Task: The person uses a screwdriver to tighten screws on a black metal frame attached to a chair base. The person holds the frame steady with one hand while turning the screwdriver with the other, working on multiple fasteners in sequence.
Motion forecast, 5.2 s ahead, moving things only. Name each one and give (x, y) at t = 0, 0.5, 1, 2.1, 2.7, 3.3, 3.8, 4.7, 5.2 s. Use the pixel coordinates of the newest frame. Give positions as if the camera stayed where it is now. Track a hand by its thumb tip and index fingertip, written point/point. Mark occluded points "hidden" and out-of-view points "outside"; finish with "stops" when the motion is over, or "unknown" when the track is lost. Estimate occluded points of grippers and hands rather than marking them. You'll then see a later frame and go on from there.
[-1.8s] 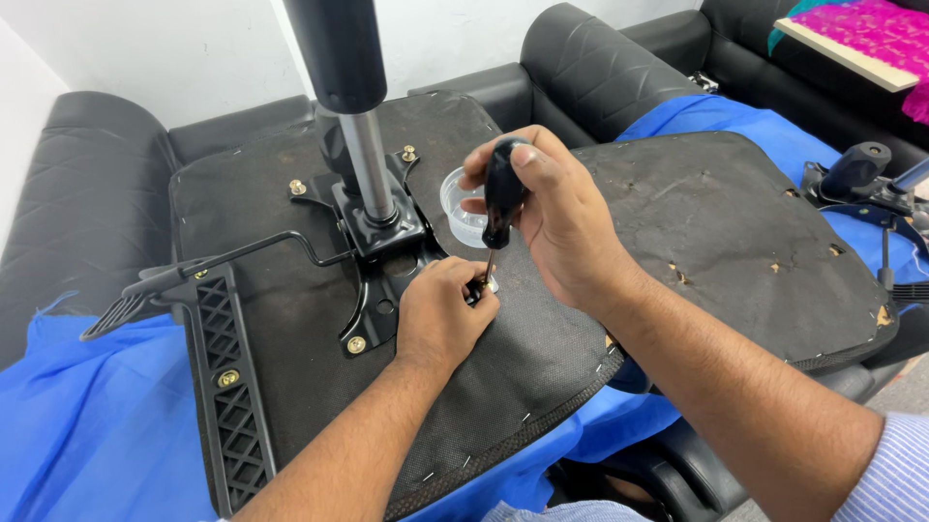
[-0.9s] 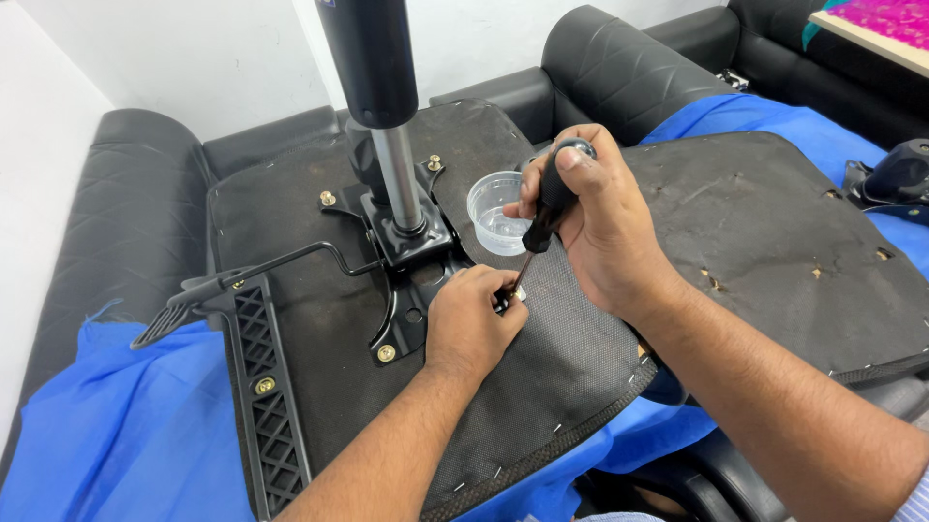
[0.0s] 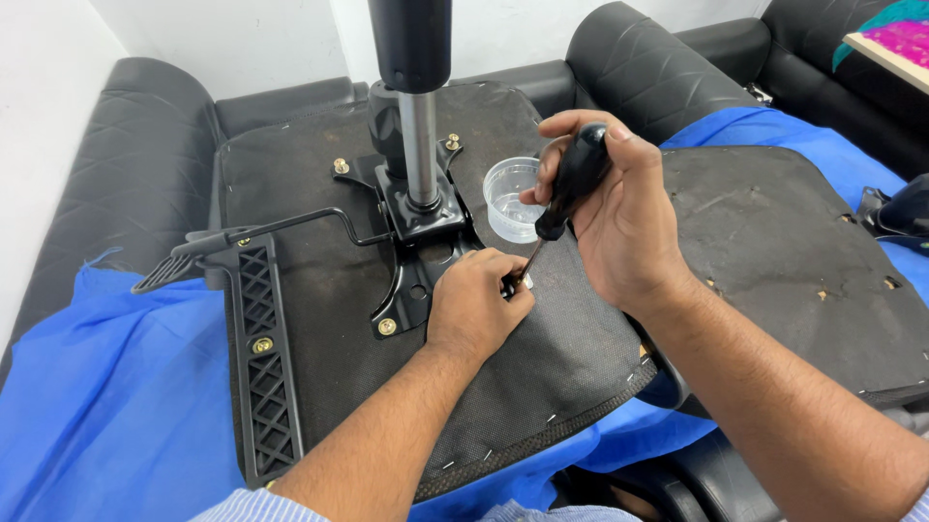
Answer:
right hand: (620, 130)/(549, 139) (591, 118)/(569, 134) (577, 131)/(570, 140) (589, 122)/(546, 135) (580, 117)/(563, 132) (598, 114)/(593, 133) (605, 122)/(584, 130) (616, 130)/(553, 130) (611, 122)/(554, 129)

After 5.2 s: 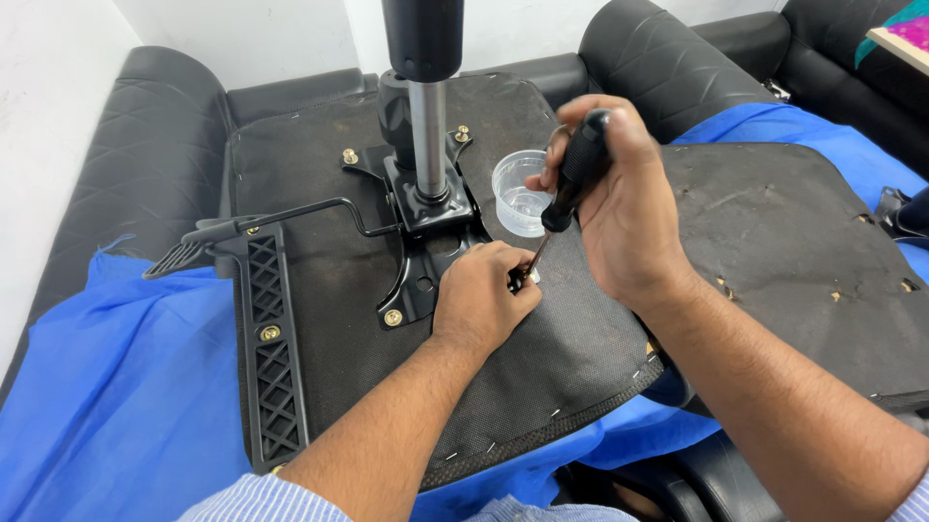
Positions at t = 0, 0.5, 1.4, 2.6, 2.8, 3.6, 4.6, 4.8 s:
right hand: (625, 115)/(566, 121) (616, 119)/(568, 121) (619, 118)/(577, 127) (617, 120)/(594, 129) (624, 118)/(586, 126) (629, 121)/(565, 135) (599, 118)/(586, 130) (609, 119)/(565, 123)

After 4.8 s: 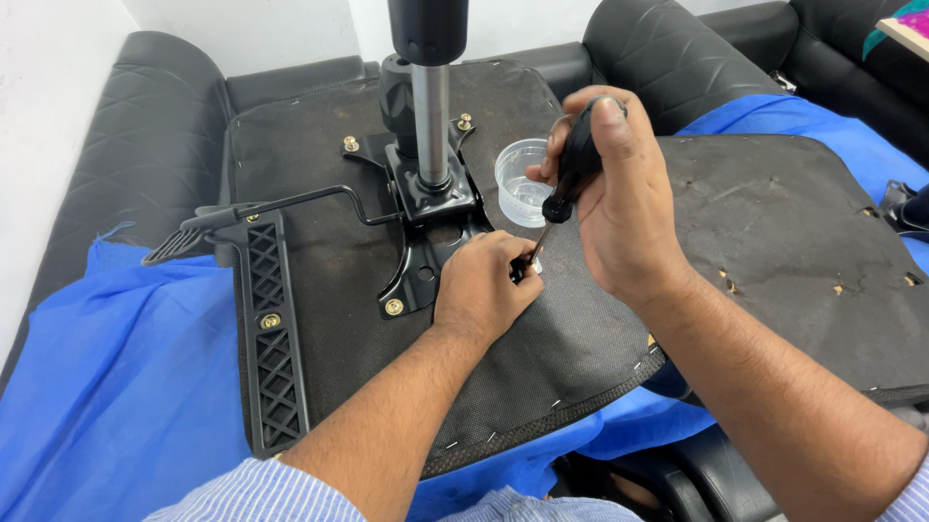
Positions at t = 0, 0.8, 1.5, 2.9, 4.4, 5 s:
right hand: (614, 105)/(568, 110) (632, 114)/(561, 106) (624, 111)/(572, 112) (625, 116)/(559, 128) (610, 123)/(580, 133) (605, 109)/(587, 122)

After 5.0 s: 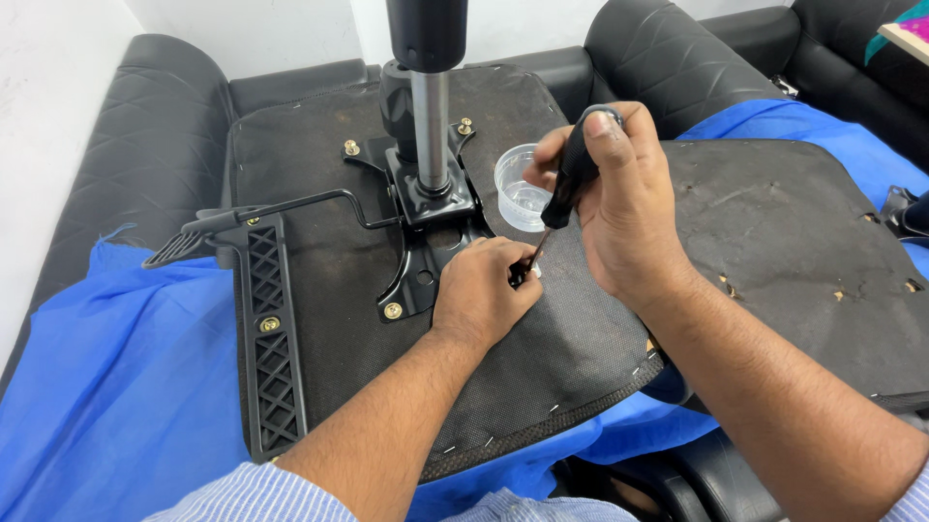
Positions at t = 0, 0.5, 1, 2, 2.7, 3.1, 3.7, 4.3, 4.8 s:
left hand: (534, 275)/(530, 259) (532, 275)/(529, 261) (534, 271)/(529, 258) (536, 270)/(531, 256) (534, 274)/(536, 253) (533, 275)/(534, 248) (530, 278)/(529, 251) (531, 281)/(531, 245) (533, 273)/(534, 240)
right hand: (602, 114)/(585, 126) (610, 118)/(579, 134) (611, 116)/(558, 124) (621, 113)/(555, 130) (614, 127)/(580, 130) (628, 113)/(568, 130) (588, 115)/(571, 132) (599, 120)/(569, 133) (644, 117)/(563, 116)

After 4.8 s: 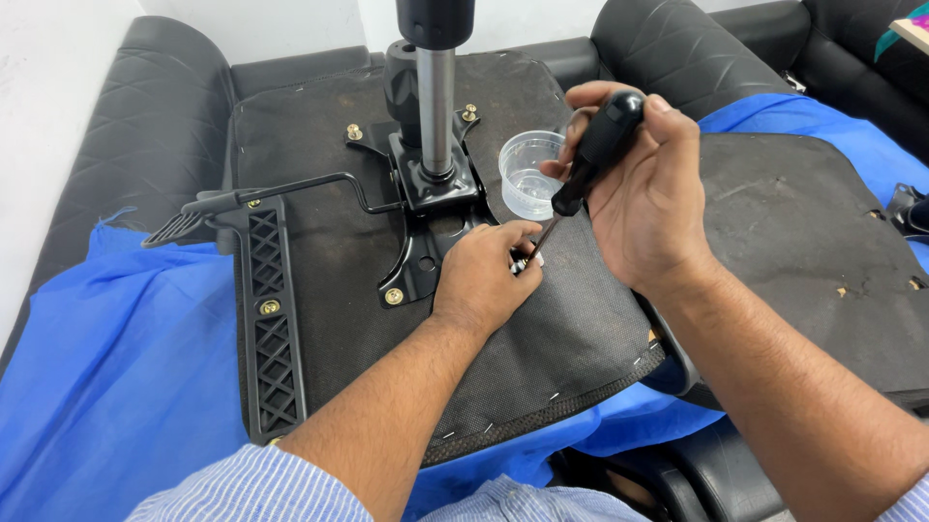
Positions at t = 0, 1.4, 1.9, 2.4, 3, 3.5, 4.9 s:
left hand: (537, 263)/(539, 230) (537, 262)/(537, 231) (536, 263)/(536, 236) (536, 264)/(536, 241) stops
right hand: (656, 102)/(574, 102) (654, 91)/(573, 93) (638, 93)/(578, 103) (625, 92)/(572, 112) (632, 86)/(567, 115) (614, 104)/(579, 143) (627, 81)/(589, 118)

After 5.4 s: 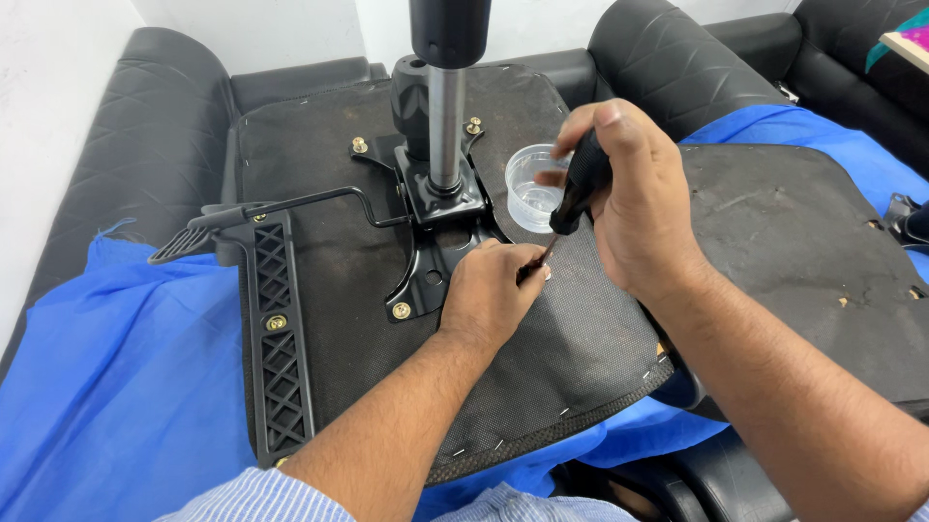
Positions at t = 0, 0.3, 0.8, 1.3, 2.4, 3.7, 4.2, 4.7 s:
black-handled screwdriver: (579, 190) (592, 186) (588, 182) (570, 184) (579, 172) (586, 173) (585, 174) (565, 175)
right hand: (612, 105)/(565, 141) (623, 100)/(580, 146) (624, 95)/(596, 134) (600, 95)/(548, 142) (619, 91)/(565, 131) (639, 106)/(591, 79) (617, 115)/(584, 99) (553, 189)/(559, 99)

